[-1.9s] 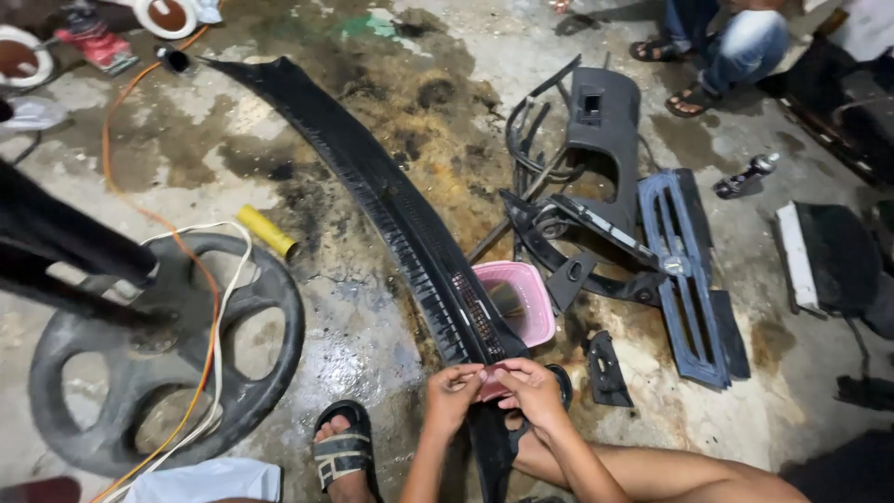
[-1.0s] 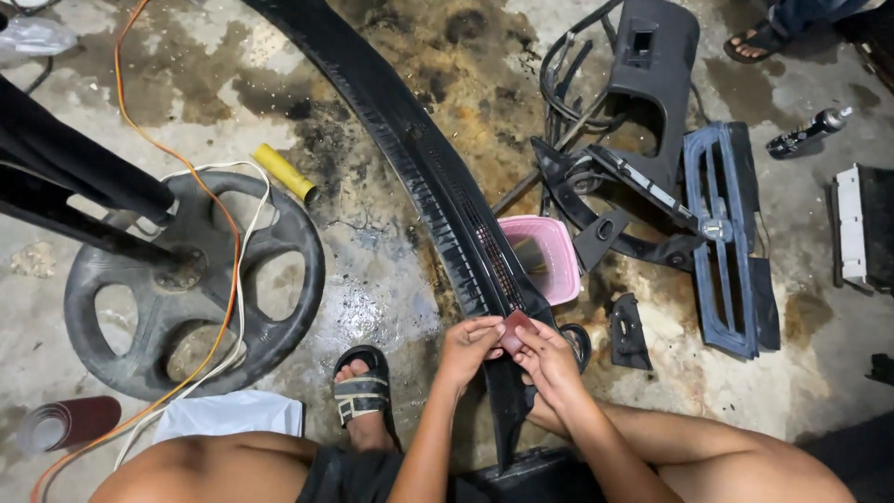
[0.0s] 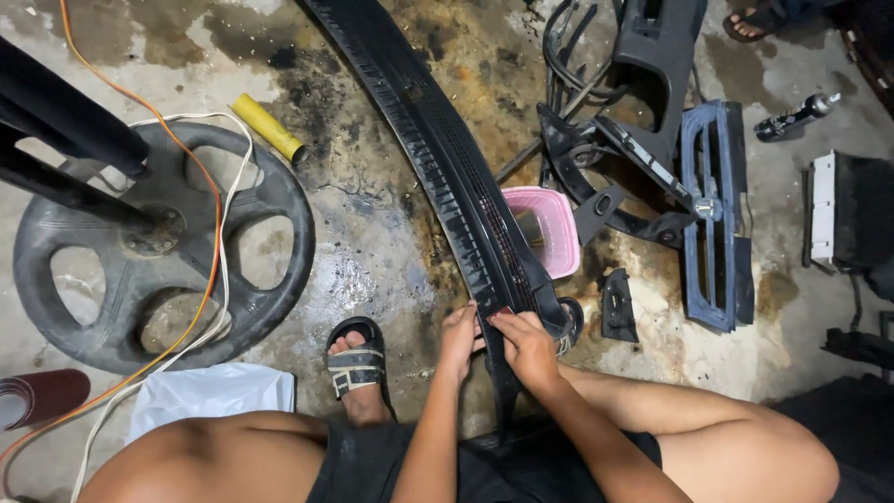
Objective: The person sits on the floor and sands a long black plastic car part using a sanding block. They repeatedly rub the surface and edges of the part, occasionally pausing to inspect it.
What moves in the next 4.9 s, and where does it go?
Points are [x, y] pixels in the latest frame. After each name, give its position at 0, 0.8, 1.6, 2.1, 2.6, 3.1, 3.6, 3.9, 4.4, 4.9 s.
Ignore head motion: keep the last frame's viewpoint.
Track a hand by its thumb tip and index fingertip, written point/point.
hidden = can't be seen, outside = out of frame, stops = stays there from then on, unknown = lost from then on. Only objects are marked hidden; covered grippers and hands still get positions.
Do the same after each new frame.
small reddish-brown sandpaper piece: [501, 314] [565, 259] [544, 266] [529, 272] [493, 317] [491, 316] [488, 314] hidden hidden hidden
left hand: [475, 300]/[487, 306] [497, 326]/[481, 305] [492, 314]/[488, 303] [475, 305]/[485, 302] stops
right hand: [506, 331]/[489, 322] [566, 263]/[571, 252] [530, 244]/[527, 232] [531, 276]/[525, 260] [495, 339]/[479, 328] [498, 334]/[477, 320] [490, 334]/[476, 324] [495, 322]/[482, 317] [502, 314]/[492, 312] [495, 321]/[484, 321]

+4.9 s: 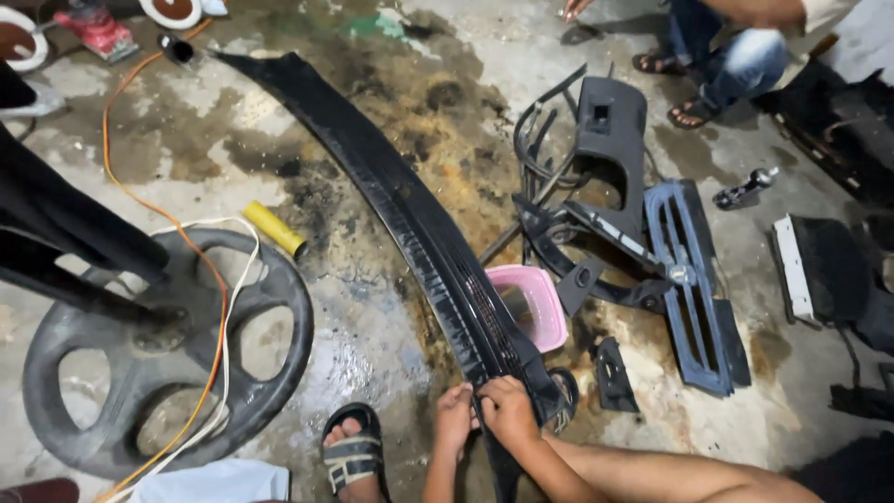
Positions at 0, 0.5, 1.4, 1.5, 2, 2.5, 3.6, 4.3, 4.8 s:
right hand: [489, 396]/[478, 397] [476, 406]/[466, 404] [482, 397]/[472, 394] [491, 395]/[477, 389] [498, 391]/[482, 390] [491, 395]/[483, 396] [485, 408]/[465, 407] [505, 414]/[485, 406] [506, 407]/[491, 410]

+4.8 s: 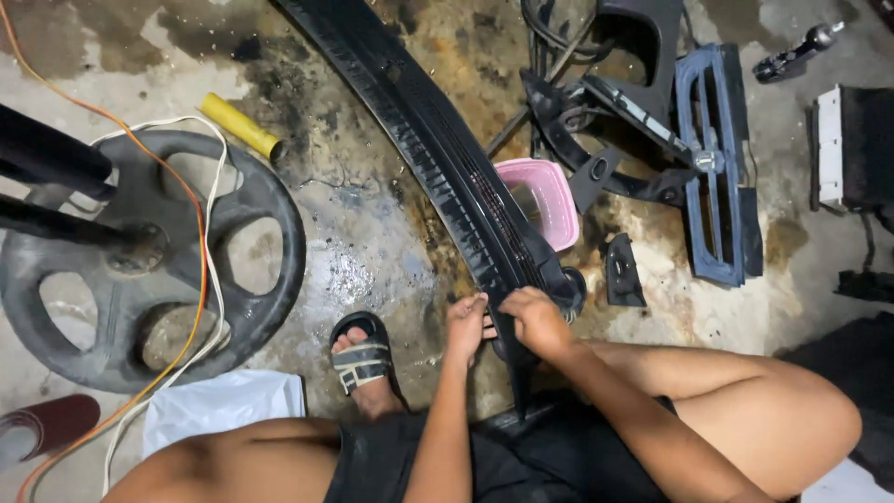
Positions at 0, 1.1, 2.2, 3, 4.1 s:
left hand: [484, 296]/[491, 300] [483, 292]/[491, 298] [510, 311]/[497, 285] [500, 313]/[492, 290] [499, 311]/[491, 295]
right hand: [514, 310]/[498, 313] [514, 309]/[492, 305] [520, 286]/[497, 279] [504, 292]/[481, 286] [499, 285]/[485, 288]

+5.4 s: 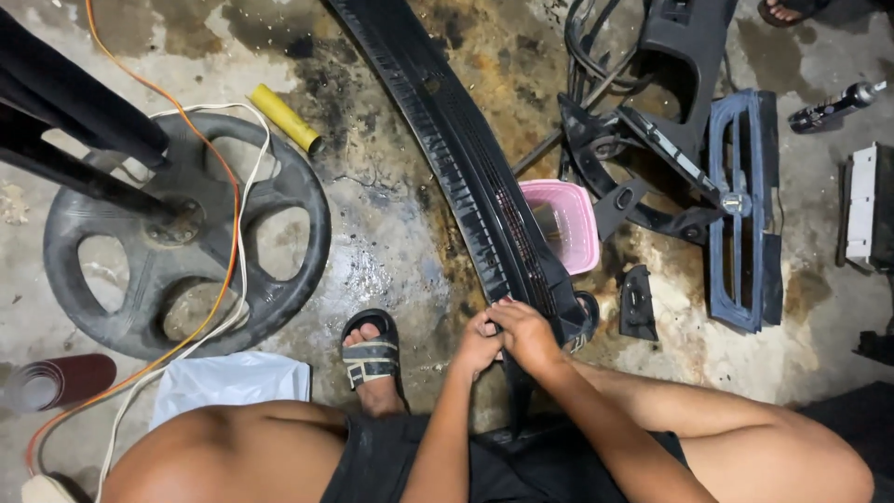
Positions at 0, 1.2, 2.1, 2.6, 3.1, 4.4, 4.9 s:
left hand: [513, 329]/[507, 312] [516, 333]/[508, 313] [513, 336]/[507, 324] [515, 329]/[508, 322] [516, 336]/[511, 329] [524, 285]/[516, 287] [506, 302]/[488, 285]
right hand: [509, 325]/[487, 314] [507, 316]/[488, 316] [505, 313]/[489, 315] [501, 320]/[483, 319] [511, 314]/[493, 312] [553, 248]/[545, 241] [539, 272]/[526, 265]

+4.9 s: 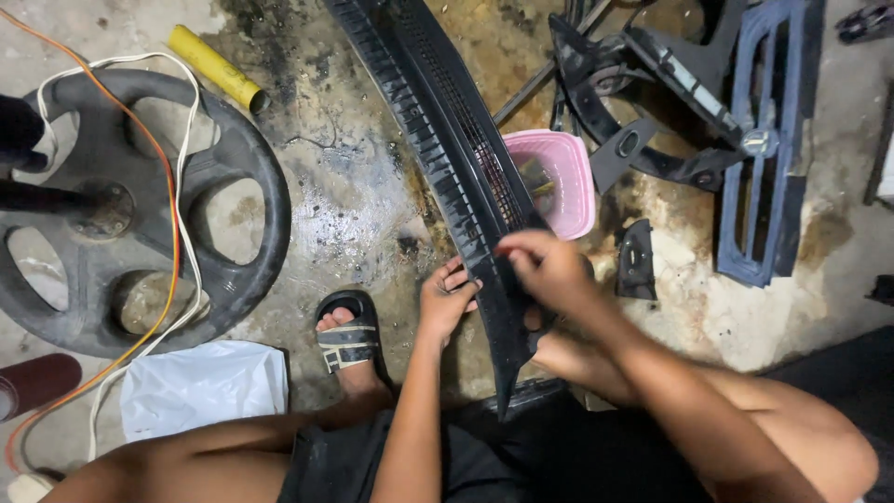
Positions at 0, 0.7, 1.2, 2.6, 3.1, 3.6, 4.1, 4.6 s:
left hand: [482, 283]/[464, 261] [461, 276]/[475, 270] [454, 275]/[470, 272] [460, 288]/[474, 279] [466, 287]/[479, 277] [468, 286]/[479, 274] [456, 281]/[479, 273] [443, 272]/[481, 274]
right hand: [515, 253]/[500, 246] [483, 300]/[464, 295] [481, 305]/[460, 302] [480, 310]/[466, 303] [489, 296]/[474, 295] [490, 290]/[480, 293] [488, 305]/[469, 294] [508, 352]/[477, 322]

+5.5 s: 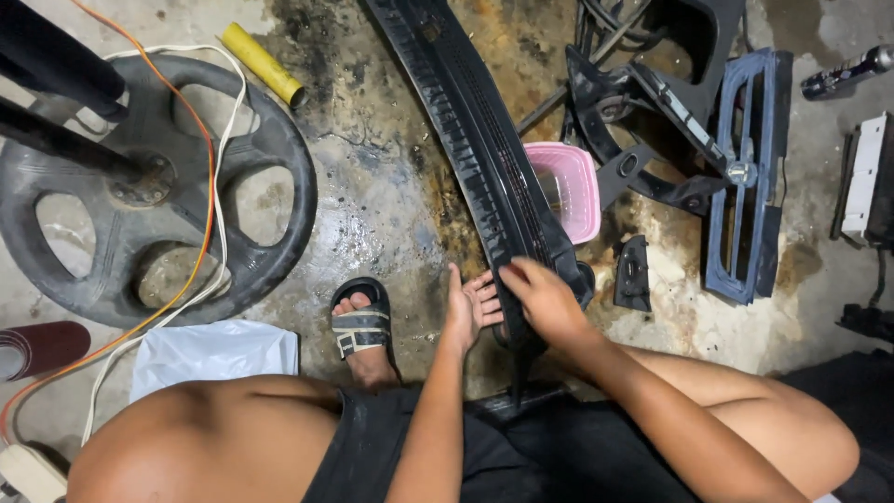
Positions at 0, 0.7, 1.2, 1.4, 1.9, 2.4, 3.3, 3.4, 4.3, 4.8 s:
right hand: [520, 294]/[501, 278] [500, 301]/[493, 294] [505, 321]/[502, 316] [515, 360]/[511, 357] [527, 367]/[518, 362] [512, 333]/[502, 325] [519, 384]/[513, 377] [518, 396]/[524, 391] [497, 280]/[504, 281] [495, 286]/[506, 286]

